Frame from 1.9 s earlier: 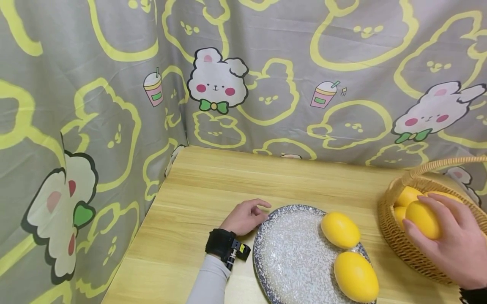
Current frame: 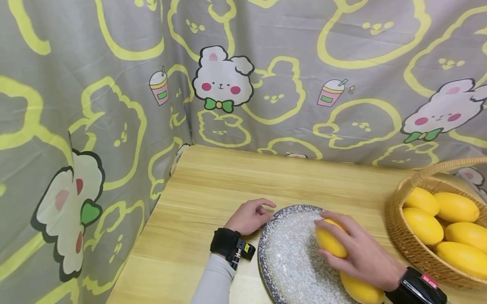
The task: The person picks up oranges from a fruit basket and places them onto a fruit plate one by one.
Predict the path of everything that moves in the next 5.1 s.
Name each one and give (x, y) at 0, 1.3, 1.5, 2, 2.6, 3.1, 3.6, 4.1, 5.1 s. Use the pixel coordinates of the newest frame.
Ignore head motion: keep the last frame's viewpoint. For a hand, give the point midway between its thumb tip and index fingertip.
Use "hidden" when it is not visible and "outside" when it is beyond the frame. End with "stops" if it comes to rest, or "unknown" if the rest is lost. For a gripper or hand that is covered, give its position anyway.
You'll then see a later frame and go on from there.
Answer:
yellow oval orange: (333, 239) (324, 242) stops
right hand: (323, 240) (312, 245) (313, 246) (312, 248) (312, 247) (312, 247) (312, 246) (316, 246) (352, 241)

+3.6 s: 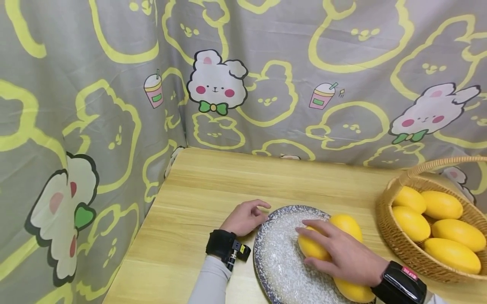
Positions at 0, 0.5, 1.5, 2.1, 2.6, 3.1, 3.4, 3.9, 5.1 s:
right hand: (306, 245) (310, 245) (344, 238) (383, 229) (399, 224) (403, 218) (407, 215) (403, 221) (401, 222)

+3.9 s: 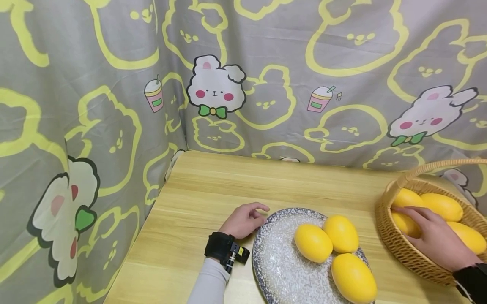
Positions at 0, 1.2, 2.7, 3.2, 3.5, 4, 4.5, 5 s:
right hand: (403, 223) (400, 224) (398, 226) (400, 225) (404, 221) (404, 218) (407, 216) (408, 215)

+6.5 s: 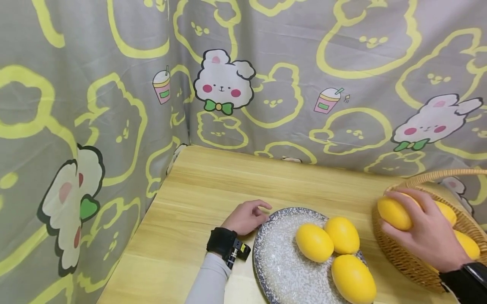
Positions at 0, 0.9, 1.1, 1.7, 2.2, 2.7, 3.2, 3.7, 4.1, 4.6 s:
yellow oval orange: (396, 213) (369, 206) (365, 205) (355, 204) (348, 204) (345, 205) (335, 204) (321, 206) (317, 208) (314, 210)
right hand: (391, 210) (362, 208) (358, 208) (347, 207) (340, 206) (337, 207) (328, 206) (313, 207) (309, 209) (308, 208)

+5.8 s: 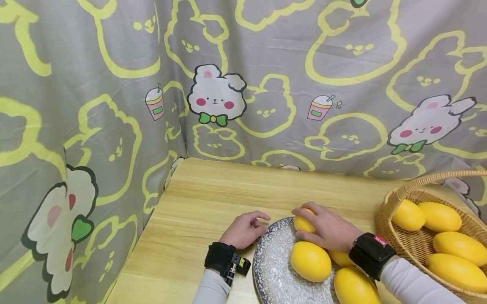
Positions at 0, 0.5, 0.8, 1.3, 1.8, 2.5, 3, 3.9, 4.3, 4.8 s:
yellow oval orange: (307, 223) (307, 224) (307, 225) (306, 228) (307, 236) stops
right hand: (299, 223) (299, 224) (298, 223) (299, 224) (300, 225) (311, 220) (333, 221) (369, 216) (400, 218) (412, 218)

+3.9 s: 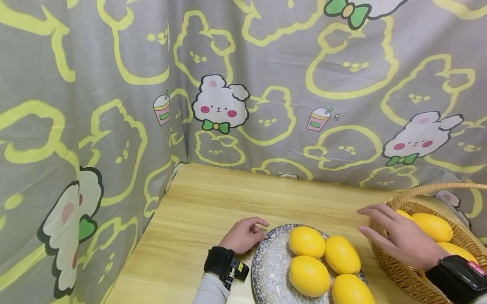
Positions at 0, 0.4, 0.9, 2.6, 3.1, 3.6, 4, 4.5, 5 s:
right hand: (365, 223) (395, 225) (406, 226) unknown

